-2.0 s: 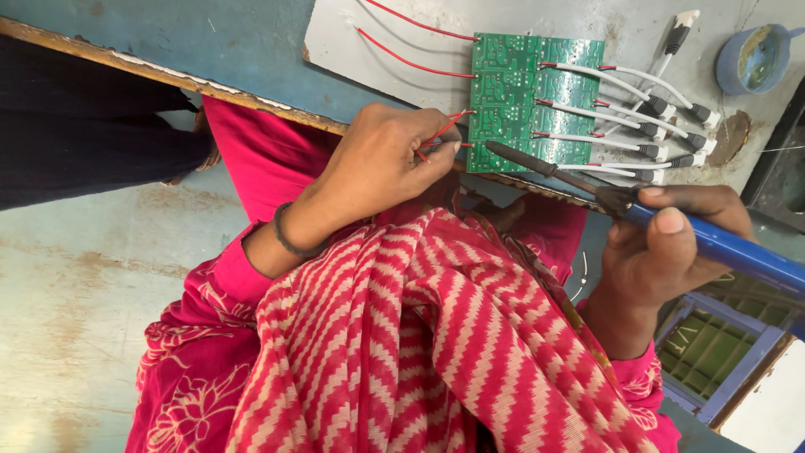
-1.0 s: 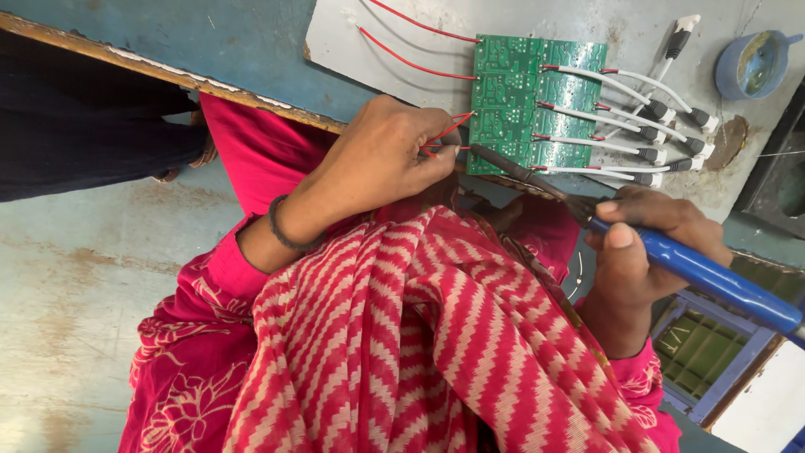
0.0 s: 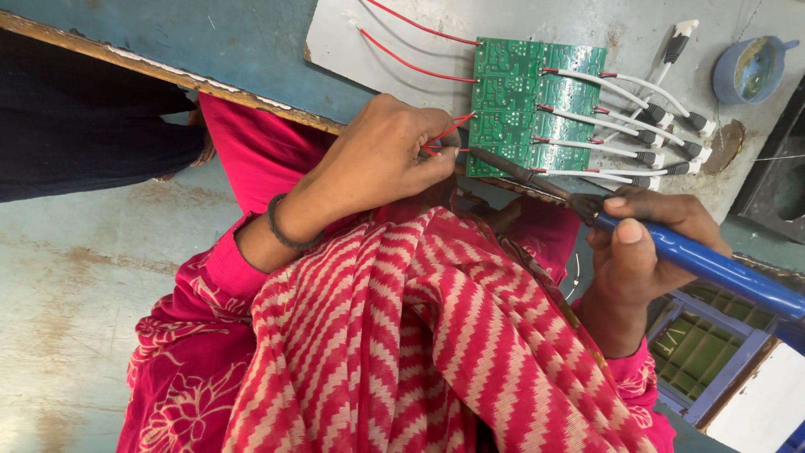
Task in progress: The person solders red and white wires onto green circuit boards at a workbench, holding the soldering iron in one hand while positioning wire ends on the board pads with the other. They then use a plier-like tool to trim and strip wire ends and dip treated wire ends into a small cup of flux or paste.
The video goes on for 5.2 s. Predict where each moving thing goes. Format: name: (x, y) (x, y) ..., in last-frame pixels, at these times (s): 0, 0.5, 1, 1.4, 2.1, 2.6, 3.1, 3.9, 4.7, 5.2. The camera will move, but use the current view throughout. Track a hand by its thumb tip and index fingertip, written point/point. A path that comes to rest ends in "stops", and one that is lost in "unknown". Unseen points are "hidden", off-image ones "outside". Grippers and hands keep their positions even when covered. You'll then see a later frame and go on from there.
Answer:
blue soldering iron: (642, 234) (661, 234) (680, 224) (698, 200) (720, 227) (710, 231) (709, 235) (718, 245) (745, 263) (768, 253)
bunch of red wires: (429, 150) (430, 149) (431, 139) (413, 63) outside outside outside outside hidden hidden
single red wire: (462, 151) (463, 150) (463, 151) (436, 125) stops
left hand: (451, 154)/(441, 143) (450, 153)/(441, 143) (453, 152)/(444, 139) (443, 66)/(430, 97) outside outside outside outside unknown
right hand: (635, 223)/(636, 207) (664, 223)/(660, 209) (703, 216)/(707, 202) (735, 202)/(740, 189) (741, 223)/(709, 215) (727, 230)/(698, 220) (729, 235)/(703, 227) (733, 244)/(705, 238) (766, 260)/(739, 247) outside/(777, 241)

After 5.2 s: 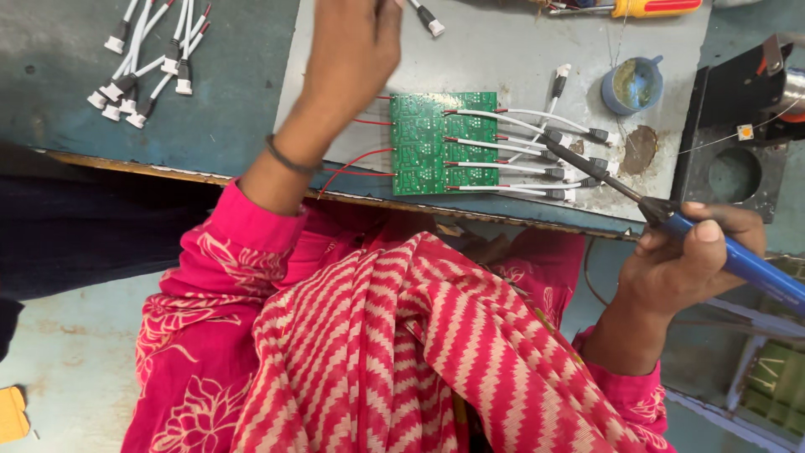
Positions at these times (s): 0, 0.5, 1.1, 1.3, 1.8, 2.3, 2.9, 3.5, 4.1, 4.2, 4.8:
blue soldering iron: (689, 232) (720, 231) (717, 228) (717, 229) (803, 257) (751, 233) (751, 232) (735, 179) (614, 129) (608, 129) (591, 141)
bunch of red wires: hidden (386, 91) (393, 102) (398, 108) (386, 104) (388, 105) (387, 103) (393, 96) (407, 107) stops
right hand: (716, 227)/(699, 220) (755, 238)/(736, 229) (744, 227)/(726, 212) (747, 226)/(721, 213) outside (775, 222)/(758, 220) (773, 221)/(756, 218) (775, 170)/(766, 167) (614, 109)/(614, 115) (610, 110)/(607, 118) (585, 121)/(583, 130)

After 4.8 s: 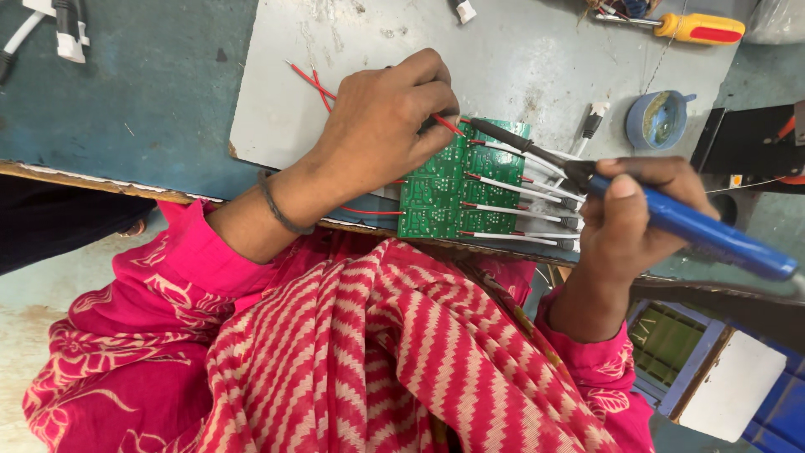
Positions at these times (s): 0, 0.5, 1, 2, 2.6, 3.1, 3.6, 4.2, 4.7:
blue soldering iron: (629, 196) (643, 201) (618, 209) (643, 198) (624, 201) (706, 222) (744, 285) (733, 280) (764, 305)
bunch of red wires: (416, 115) (416, 114) (417, 118) (418, 117) (418, 117) (417, 116) (410, 114) (406, 114) (401, 104)
left hand: (450, 125)/(441, 115) (450, 124)/(441, 113) (448, 125)/(445, 113) (448, 126)/(445, 114) (449, 126)/(445, 113) (450, 127)/(444, 114) (447, 123)/(442, 114) (442, 124)/(444, 111) (429, 122)/(433, 107)
right hand: (632, 177)/(618, 177) (654, 183)/(637, 182) (617, 190)/(604, 183) (652, 179)/(638, 176) (633, 185)/(616, 183) (742, 218)/(733, 199) (770, 281)/(755, 273) (757, 274)/(739, 267) (795, 304)/(773, 292)

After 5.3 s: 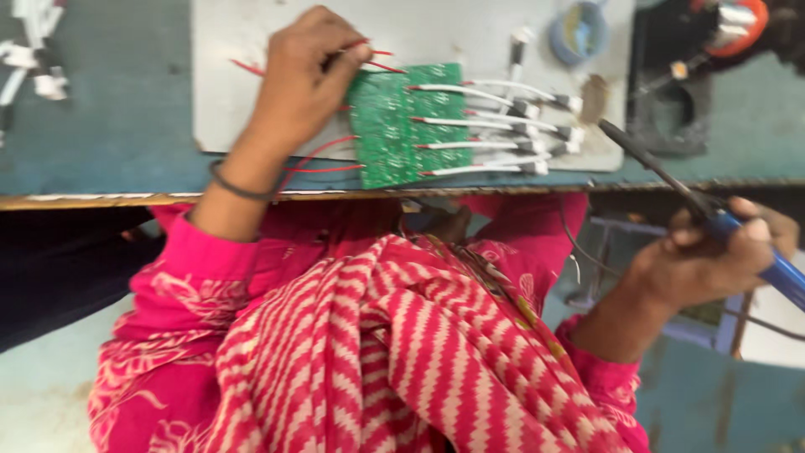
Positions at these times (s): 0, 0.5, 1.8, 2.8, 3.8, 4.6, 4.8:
blue soldering iron: (727, 226) (660, 167) (566, 133) (563, 134) (597, 138) (706, 179) (696, 170)
bunch of red wires: (330, 58) (351, 92) (370, 109) (370, 108) (373, 107) (359, 109) (358, 108)
left hand: (359, 44)/(357, 42) (382, 97)/(380, 75) (400, 116)/(391, 106) (399, 114)/(391, 103) (399, 114)/(392, 101) (387, 116)/(382, 106) (386, 113)/(384, 105)
right hand: (769, 233)/(744, 216) (701, 177)/(671, 162) (574, 116)/(565, 119) (565, 115)/(571, 118) (614, 120)/(624, 117) (727, 167)/(713, 164) (712, 158)/(699, 156)

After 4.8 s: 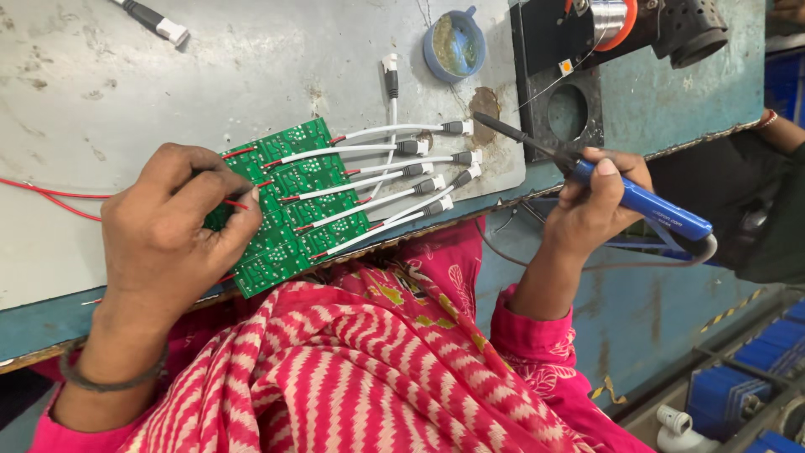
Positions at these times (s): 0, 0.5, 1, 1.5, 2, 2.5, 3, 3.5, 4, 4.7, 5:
blue soldering iron: (596, 176) (607, 173) (614, 168) (539, 198) (494, 203) (482, 204) (469, 221) (496, 208) (467, 222) (612, 184) (610, 180)
bunch of red wires: (204, 200) (184, 202) (186, 172) (250, 229) (262, 216) (266, 214) (268, 209) (274, 206) (274, 204) (262, 210) (249, 215)
left hand: (246, 192)/(237, 187) (227, 215)/(223, 190) (221, 179)/(211, 170) (276, 217)/(261, 217) (283, 207)/(269, 206) (282, 204)/(266, 202) (282, 203)/(267, 200) (286, 202)/(269, 195) (284, 199)/(269, 195) (287, 207)/(266, 197) (274, 208)/(260, 209)
right hand: (609, 164)/(597, 160) (626, 163)/(612, 154) (652, 177)/(621, 156) (562, 191)/(550, 175) (504, 193)/(505, 178) (485, 193)/(491, 175) (462, 205)/(481, 190) (492, 192)/(510, 179) (456, 214)/(476, 196) (636, 173)/(622, 162) (624, 166)/(613, 164)

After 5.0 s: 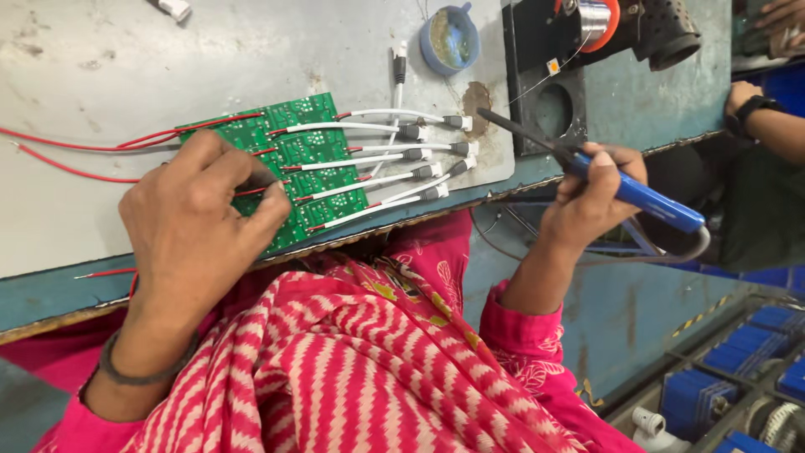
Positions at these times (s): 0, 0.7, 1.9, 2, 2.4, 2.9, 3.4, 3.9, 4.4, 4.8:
blue soldering iron: (594, 171) (572, 151) (469, 187) (471, 186) (461, 190) (468, 188) (470, 190) (468, 189) (458, 206) (482, 194)
bunch of red wires: (248, 193) (250, 192) (273, 178) stops
left hand: (272, 187)/(258, 187) (275, 186)/(260, 189) (284, 175)/(268, 174) stops
right hand: (607, 158)/(597, 156) (587, 138)/(574, 138) (479, 174)/(471, 166) (482, 175)/(476, 165) (467, 176)/(458, 171) (478, 175)/(472, 168) (477, 179)/(472, 170) (477, 180)/(473, 171) (459, 193)/(454, 188) (489, 182)/(492, 168)

